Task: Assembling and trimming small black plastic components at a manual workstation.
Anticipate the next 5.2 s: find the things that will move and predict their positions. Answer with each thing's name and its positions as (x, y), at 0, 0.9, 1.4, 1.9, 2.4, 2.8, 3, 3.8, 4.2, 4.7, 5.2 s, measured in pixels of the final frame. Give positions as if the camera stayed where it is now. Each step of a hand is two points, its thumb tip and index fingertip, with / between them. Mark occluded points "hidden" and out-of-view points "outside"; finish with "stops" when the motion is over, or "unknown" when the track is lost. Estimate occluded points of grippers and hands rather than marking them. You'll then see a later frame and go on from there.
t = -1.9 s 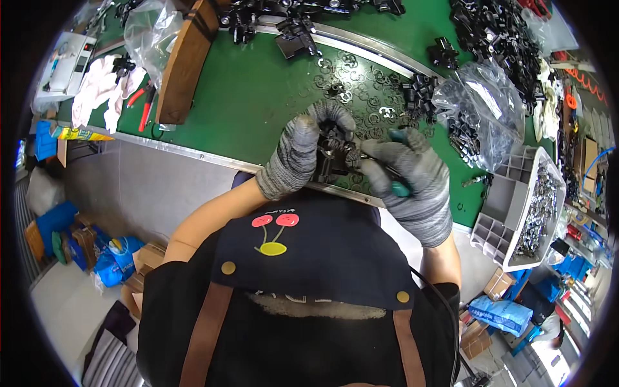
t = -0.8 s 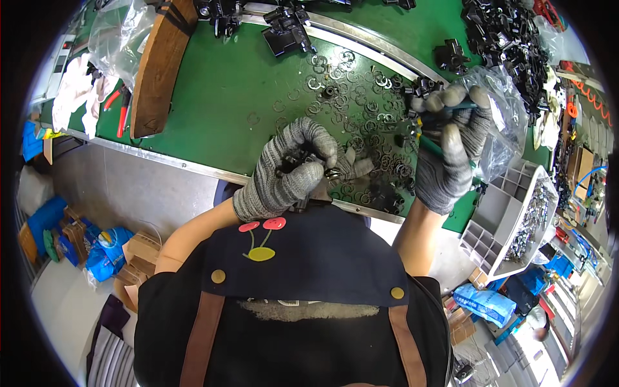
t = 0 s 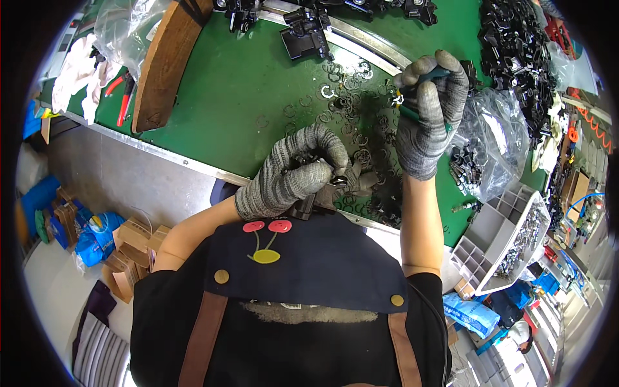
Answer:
green-handled pliers: (414, 99) (409, 89) (411, 90) (402, 261) (346, 313) (344, 305) (341, 303) (357, 114) (338, 209) (392, 256) (415, 231)
black latch assembly: (314, 186) (314, 184) (314, 182) (330, 186) (330, 191) (327, 193) (324, 191) (317, 200) (309, 185) (324, 190) (322, 175)
right hand: (431, 86)/(447, 53) (423, 80)/(428, 41) (425, 78)/(428, 44) (532, 306)/(506, 105) (373, 344)/(361, 126) (317, 320)/(302, 166) (302, 306)/(287, 176) (349, 107)/(355, 87) (329, 203)/(334, 174) (397, 271)/(490, 196) (332, 202)/(369, 139)

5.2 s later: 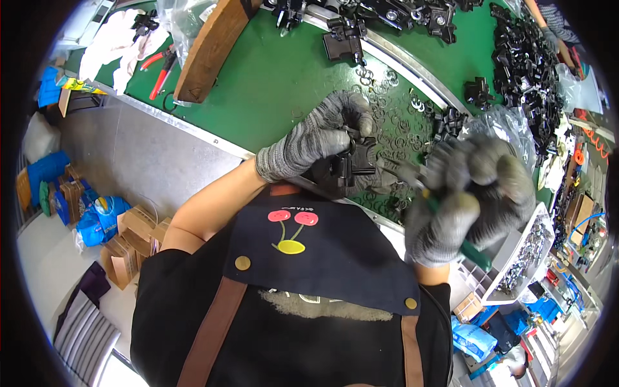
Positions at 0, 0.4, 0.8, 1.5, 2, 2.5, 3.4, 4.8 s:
green-handled pliers: (440, 203) (367, 171) (367, 178) (404, 174) (455, 171) (413, 199) (446, 177) (386, 205)
black latch assembly: (354, 157) (353, 147) (348, 155) (369, 150) outside hidden hidden hidden
black latch assembly: hidden hidden hidden hidden hidden hidden (350, 163) (364, 187)
left hand: (352, 143)/(372, 110) (347, 131)/(367, 100) (347, 152)/(362, 109) (379, 177)/(393, 132) outside (454, 27)/(468, 21) (361, 126)/(379, 127) (379, 187)/(384, 162)
right hand: (367, 174)/(404, 121) (336, 171)/(370, 117) (336, 180)/(364, 128) (366, 185)/(394, 125) (419, 159)/(436, 119) (408, 182)/(422, 156) (435, 170)/(448, 172) (380, 199)/(403, 151)

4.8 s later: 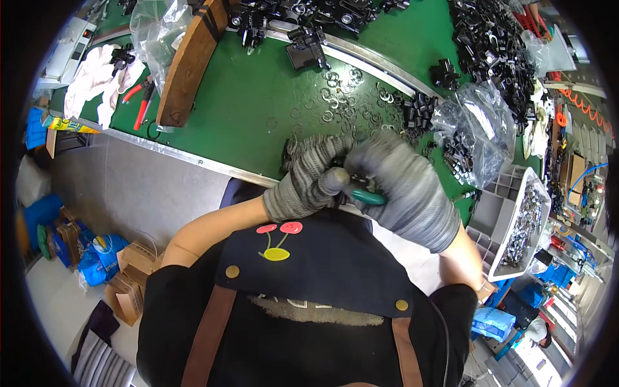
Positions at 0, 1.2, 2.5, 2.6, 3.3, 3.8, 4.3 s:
green-handled pliers: (366, 193) (380, 76) (375, 182) (425, 207) (445, 157) (364, 187) (406, 195)
black latch assembly: (344, 182) (324, 161) (332, 176) (325, 177) (338, 182) (329, 182) (332, 179)
left hand: (357, 179)/(360, 156) (341, 151)/(355, 148) (339, 166)/(350, 136) (335, 169)/(340, 132) (332, 153)/(352, 135) (340, 173)/(355, 137) (338, 176)/(355, 140)
right hand: (360, 189)/(371, 139) (385, 71)/(419, 59) (386, 195)/(400, 137) (358, 170)/(377, 129) (439, 146)/(443, 144) (347, 184)/(349, 161) (407, 198)/(492, 154)

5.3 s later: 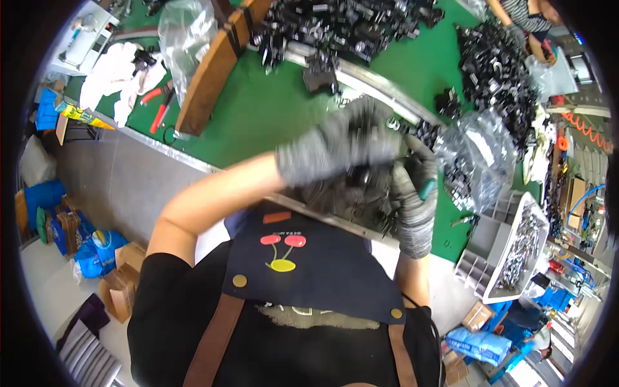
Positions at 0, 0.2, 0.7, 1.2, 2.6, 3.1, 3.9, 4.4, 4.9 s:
green-handled pliers: (426, 188) (441, 194) (434, 157) (444, 164) (418, 203) (379, 214) (408, 144) stops
black latch assembly: hidden hidden (406, 101) outside hidden hidden hidden hidden hidden
black latch assembly: hidden hidden hidden hidden (346, 186) (337, 202) (328, 193) stops
left hand: (391, 130)/(391, 118) outside (406, 60)/(413, 52) outside (347, 191)/(361, 154) (340, 205)/(358, 176) (337, 177)/(344, 181) stops
right hand: (390, 174)/(401, 143) (414, 174)/(428, 149) (410, 134)/(421, 105) (419, 141)/(418, 120) (392, 191)/(394, 179) (356, 227)/(366, 168) (426, 151)/(426, 113) (404, 150)/(389, 119) (400, 150)/(383, 120)

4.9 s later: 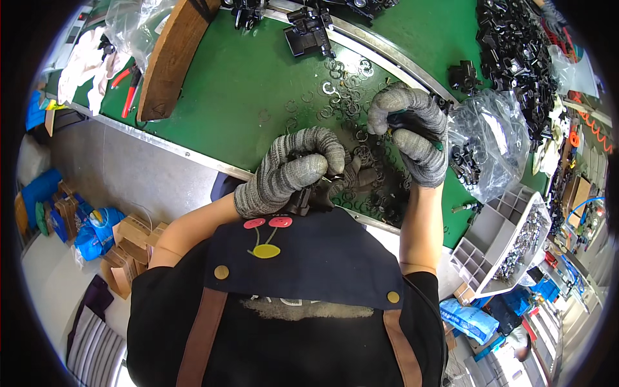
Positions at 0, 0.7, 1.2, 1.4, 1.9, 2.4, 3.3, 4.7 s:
green-handled pliers: (418, 128) (460, 186) (369, 257) (373, 260) (423, 240) (337, 219) (375, 258) (416, 202)
black latch assembly: (311, 190) (329, 188) (333, 186) (333, 186) (321, 190) (322, 194) stops
left hand: (323, 167)/(333, 165) (328, 158)/(348, 151) (339, 170)/(347, 148) (340, 171)/(348, 148) (335, 182)/(348, 147) (332, 200)/(352, 157) (325, 199)/(339, 126) (323, 172)/(344, 150)
right hand: (404, 141)/(386, 98) (539, 207)/(536, 129) (429, 270)/(423, 118) (428, 276)/(417, 127) (497, 288)/(494, 152) (439, 327)/(405, 274) (408, 333)/(347, 175) (376, 166)/(382, 150)

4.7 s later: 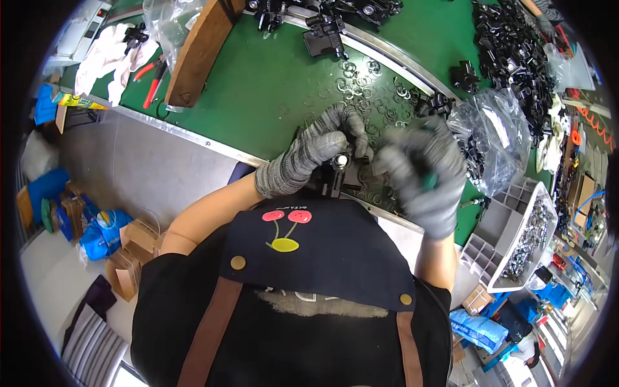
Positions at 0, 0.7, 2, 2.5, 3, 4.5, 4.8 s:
green-handled pliers: (427, 179) (404, 178) (470, 175) (465, 182) (472, 185) (376, 197) (494, 190)
black latch assembly: hidden hidden hidden outside (356, 95) (332, 182) (340, 182)
left hand: (343, 145)/(360, 133) (348, 165)/(364, 135) outside outside (341, 61)/(381, 84) (330, 207)/(365, 155) (329, 185)/(365, 165)
right hand: (389, 148)/(394, 133) (393, 182)/(458, 116) (452, 143)/(452, 134) (462, 173)/(468, 169) (463, 176)/(468, 171) (366, 184)/(368, 155) (518, 216)/(545, 160)

